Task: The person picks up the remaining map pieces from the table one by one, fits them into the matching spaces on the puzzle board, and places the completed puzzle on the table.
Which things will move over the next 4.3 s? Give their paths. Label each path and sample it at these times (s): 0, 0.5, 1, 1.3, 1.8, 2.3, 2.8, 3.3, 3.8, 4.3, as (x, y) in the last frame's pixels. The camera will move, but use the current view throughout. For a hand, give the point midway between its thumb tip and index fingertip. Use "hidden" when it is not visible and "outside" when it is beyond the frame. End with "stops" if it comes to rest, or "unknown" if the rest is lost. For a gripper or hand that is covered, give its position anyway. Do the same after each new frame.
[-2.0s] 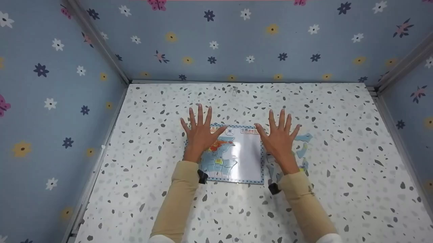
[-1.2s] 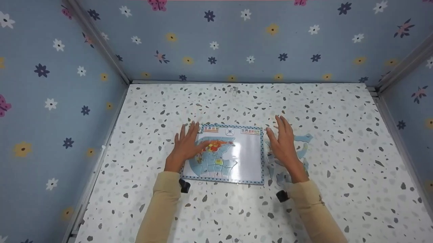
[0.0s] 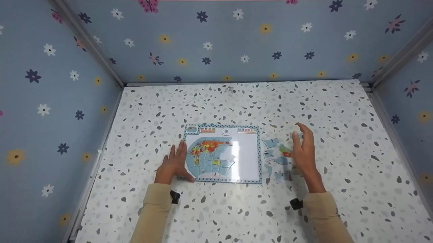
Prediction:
small light blue ocean puzzle piece: (269, 155) (269, 155) (269, 155) (269, 155) (269, 155) (269, 155) (269, 155) (268, 157) (266, 156) (260, 158)
right hand: (290, 125) (292, 134) (284, 140) (277, 143) (269, 150) (265, 151) (267, 152) (269, 151) (268, 149) (262, 150)

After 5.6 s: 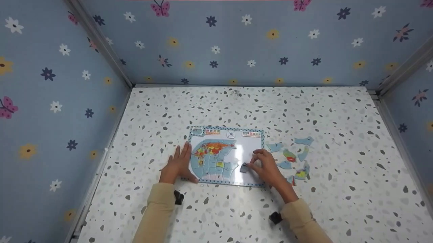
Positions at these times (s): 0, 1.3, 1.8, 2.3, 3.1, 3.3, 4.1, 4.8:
small light blue ocean puzzle piece: (244, 169) (235, 174) stops
right hand: (244, 162) (236, 167) (235, 168) (234, 169) (233, 169) (233, 169) (237, 168) (252, 169)

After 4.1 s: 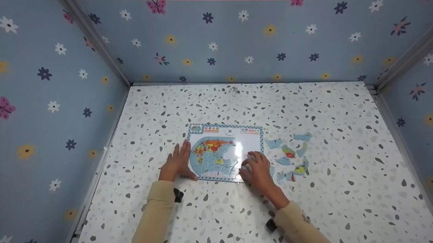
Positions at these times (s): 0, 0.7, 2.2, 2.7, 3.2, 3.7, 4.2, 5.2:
small light blue angular puzzle piece: (281, 177) (281, 177) (281, 177) (281, 177) (281, 177) (282, 176) (281, 179) (273, 168)
right hand: (236, 165) (251, 166) (272, 169) (276, 172) (276, 173) (277, 173) (279, 170) (274, 160)

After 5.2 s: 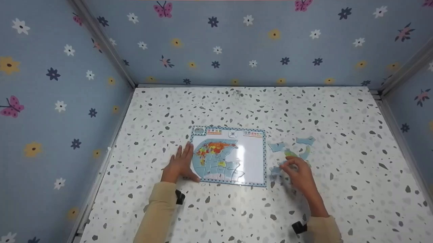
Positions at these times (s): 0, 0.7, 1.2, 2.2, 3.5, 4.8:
small light blue angular puzzle piece: (275, 171) (268, 172) (260, 173) (252, 177) (245, 179) (242, 179)
right hand: (277, 163) (268, 163) (260, 164) (252, 167) (246, 172) (244, 173)

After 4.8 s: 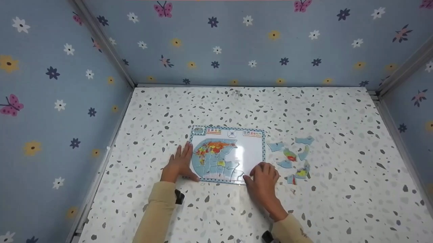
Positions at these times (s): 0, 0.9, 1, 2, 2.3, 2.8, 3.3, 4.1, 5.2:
right hand: (243, 172) (242, 173) (242, 173) (251, 166) (261, 160) (278, 153) (293, 145) (305, 136) (306, 138)

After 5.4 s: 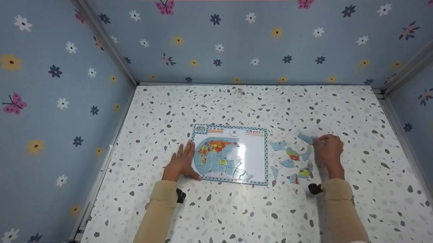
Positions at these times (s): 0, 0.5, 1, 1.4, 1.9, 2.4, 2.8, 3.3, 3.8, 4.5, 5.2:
long light blue puzzle piece: (306, 138) (305, 139) (300, 139) (293, 139) (283, 139) (274, 141) (267, 143) (260, 146) (254, 148) (249, 151) (245, 154)
right hand: (313, 136) (312, 135) (307, 134) (299, 134) (289, 134) (280, 134) (273, 137) (266, 140) (259, 141) (254, 143) (249, 147)

